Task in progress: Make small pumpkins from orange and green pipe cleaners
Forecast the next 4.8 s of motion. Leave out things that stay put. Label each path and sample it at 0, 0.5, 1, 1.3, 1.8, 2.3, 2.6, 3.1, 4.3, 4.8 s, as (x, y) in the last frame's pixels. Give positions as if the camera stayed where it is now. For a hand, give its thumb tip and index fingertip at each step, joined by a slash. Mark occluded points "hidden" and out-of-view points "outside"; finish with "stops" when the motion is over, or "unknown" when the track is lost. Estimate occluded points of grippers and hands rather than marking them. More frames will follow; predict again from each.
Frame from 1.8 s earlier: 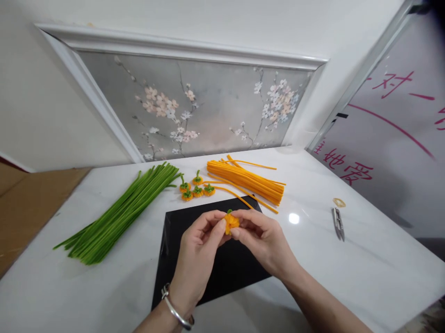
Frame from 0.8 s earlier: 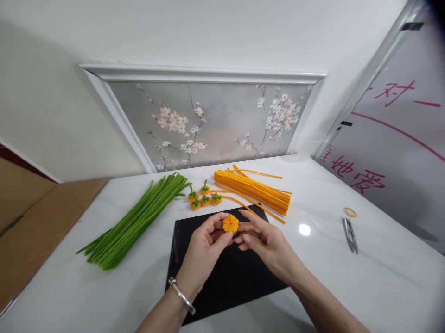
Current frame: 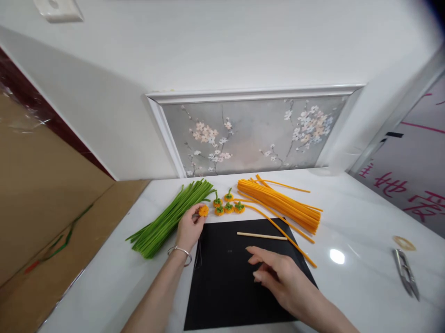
small orange pipe cleaner pumpkin: (203, 211) (211, 204) stops
bundle of green pipe cleaners: (171, 217) (171, 217) (171, 217) (172, 212) (174, 209) (179, 219) (187, 215) (184, 221) stops
pair of orange pipe cleaners: (277, 225) (277, 225) (277, 225) (277, 225) (277, 225) (277, 225) (277, 225) (277, 225) (282, 221) outside
left hand: (204, 215)/(205, 206) (210, 210)/(216, 204) (203, 212)/(211, 208) (194, 207)/(193, 200) (183, 205)/(182, 199) (191, 210)/(180, 206) (203, 210)/(189, 204) (253, 233)/(258, 236) (262, 266)/(267, 277) (248, 251)/(253, 241)
right hand: (259, 272)/(245, 251) (259, 273)/(244, 253) (259, 276)/(243, 257) (260, 276)/(244, 260) (259, 276)/(244, 263) (258, 280)/(244, 268) (260, 283)/(244, 269) (281, 239)/(274, 244) (297, 227)/(290, 224) (297, 320)/(289, 315)

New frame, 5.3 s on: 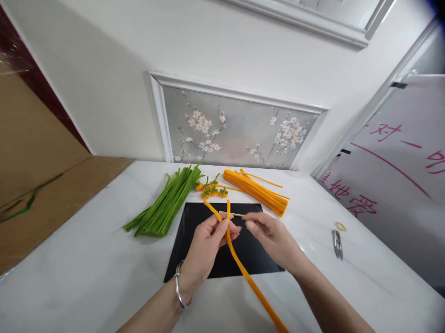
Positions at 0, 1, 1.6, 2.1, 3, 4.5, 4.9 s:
pair of orange pipe cleaners: (242, 267) (238, 208) (233, 212) (233, 214) (234, 216) stops
left hand: (232, 219)/(235, 223) (230, 223)/(235, 218) (227, 223)/(231, 229) (231, 226)/(234, 233) (232, 225)/(232, 244) (231, 231)/(230, 247) (232, 230)/(232, 246)
right hand: (249, 224)/(242, 221) (243, 217)/(237, 221) (240, 223)/(235, 226) (236, 227)/(236, 216) (238, 228)/(231, 227) (241, 234)/(227, 226) (242, 230)/(233, 228)

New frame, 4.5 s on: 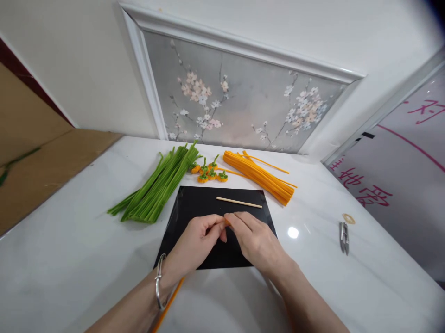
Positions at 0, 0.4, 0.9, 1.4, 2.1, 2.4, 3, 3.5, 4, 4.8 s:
left hand: (226, 223)/(224, 241) (228, 222)/(226, 239) (228, 224)/(218, 235) (222, 224)/(229, 236) (227, 232)/(220, 244) (224, 226)/(226, 240) (229, 224)/(230, 235) (232, 228)/(227, 243) (222, 222)/(228, 222) (228, 216)/(228, 229)
right hand: (237, 227)/(222, 217) (239, 223)/(228, 220) (236, 226)/(225, 219) (238, 225)/(234, 234) (234, 231)/(226, 226) (239, 226)/(230, 230) (244, 218)/(231, 222) (236, 227)/(229, 224) (233, 217)/(231, 230) (235, 216)/(231, 224)

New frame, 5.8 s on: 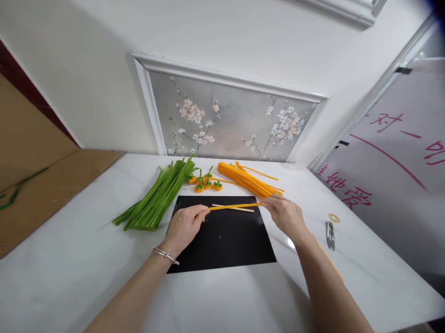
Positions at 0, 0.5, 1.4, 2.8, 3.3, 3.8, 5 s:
pair of orange pipe cleaners: (238, 206) (275, 223) (263, 209) (298, 245) (313, 255) (305, 249) (311, 247)
thin wooden stick: (233, 208) (233, 208) (233, 208) (233, 208) (233, 208) (228, 217) (251, 237)
left hand: (208, 209)/(209, 216) (227, 218)/(229, 227) (207, 205)/(203, 214) (218, 219)/(219, 224) (220, 206)/(220, 208) (225, 216)/(228, 219) (228, 232)/(225, 230)
right hand: (265, 202)/(261, 202) (235, 215)/(228, 206) (271, 211)/(262, 215) (231, 221)/(232, 224) (251, 205)/(244, 197) (238, 217)/(227, 217) (237, 219)/(228, 219)

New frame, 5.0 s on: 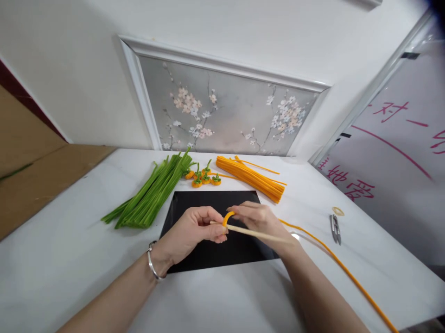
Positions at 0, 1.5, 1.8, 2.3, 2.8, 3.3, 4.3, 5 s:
pair of orange pipe cleaners: (320, 242) (292, 212) (286, 220) (283, 237) (283, 244) (284, 246) (284, 247) (287, 221)
thin wooden stick: (253, 233) (250, 236) (248, 222) (244, 206) (246, 209) (243, 209) (238, 208) (227, 217)
left hand: (227, 228)/(224, 226) (228, 230)/(230, 225) (224, 219)/(230, 207) (219, 211)/(227, 208) (221, 217)/(229, 215) (219, 218)/(227, 216) (216, 216)/(226, 211) (215, 218)/(224, 219)
right hand: (237, 214)/(227, 215) (236, 215)/(229, 216) (230, 218)/(226, 227) (226, 216)/(224, 201) (226, 214)/(224, 216) (223, 215)/(223, 219) (222, 213)/(222, 221) (228, 223)/(229, 227)

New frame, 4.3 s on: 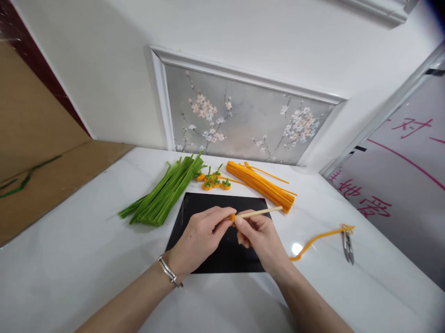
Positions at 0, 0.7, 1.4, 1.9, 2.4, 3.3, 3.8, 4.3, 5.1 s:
pair of orange pipe cleaners: (298, 258) (301, 232) (299, 240) (297, 250) (304, 226) (300, 255) (303, 262) (301, 264) (304, 238)
thin wooden stick: (252, 214) (239, 221) (260, 233) (249, 222) (257, 243) (254, 216) (256, 216) (254, 215) (248, 235)
left hand: (228, 219)/(239, 215) (226, 220)/(235, 223) (234, 226)/(245, 226) (225, 219)/(234, 220) (232, 230)/(237, 238) (224, 218)/(238, 216) (233, 223)/(241, 227) (231, 221)/(238, 228) (230, 225)/(237, 228)
right hand: (235, 216)/(234, 225) (241, 227)/(240, 231) (241, 238)/(247, 249) (240, 243)/(243, 253) (247, 221)/(241, 221) (244, 213)/(240, 219) (241, 217)/(239, 229) (238, 216)/(238, 229) (245, 219)/(242, 219)

